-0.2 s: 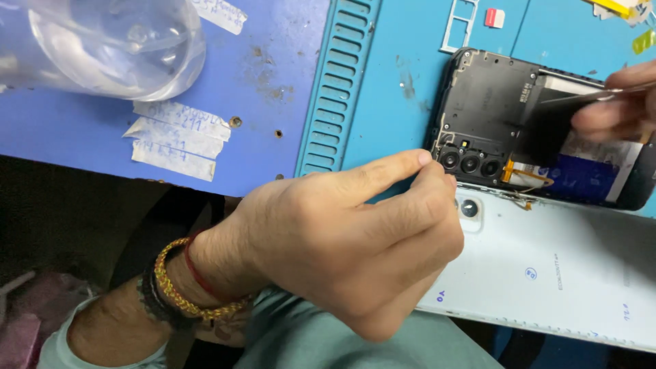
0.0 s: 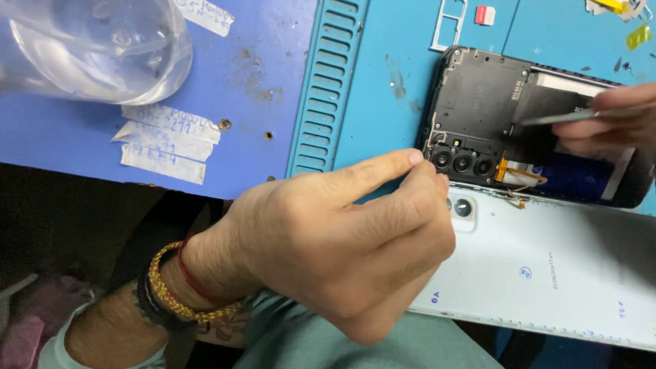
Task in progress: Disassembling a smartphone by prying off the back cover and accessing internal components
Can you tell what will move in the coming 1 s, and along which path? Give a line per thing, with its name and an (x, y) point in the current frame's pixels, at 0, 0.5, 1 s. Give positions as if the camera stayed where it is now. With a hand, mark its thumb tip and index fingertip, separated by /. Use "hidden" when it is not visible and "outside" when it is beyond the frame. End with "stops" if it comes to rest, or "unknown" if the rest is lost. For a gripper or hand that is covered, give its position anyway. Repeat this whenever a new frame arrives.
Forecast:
metal tweezers: (582, 116) (536, 151) (524, 133)
right hand: outside/(594, 94) (582, 139)/(517, 143) (536, 91)/(488, 121)

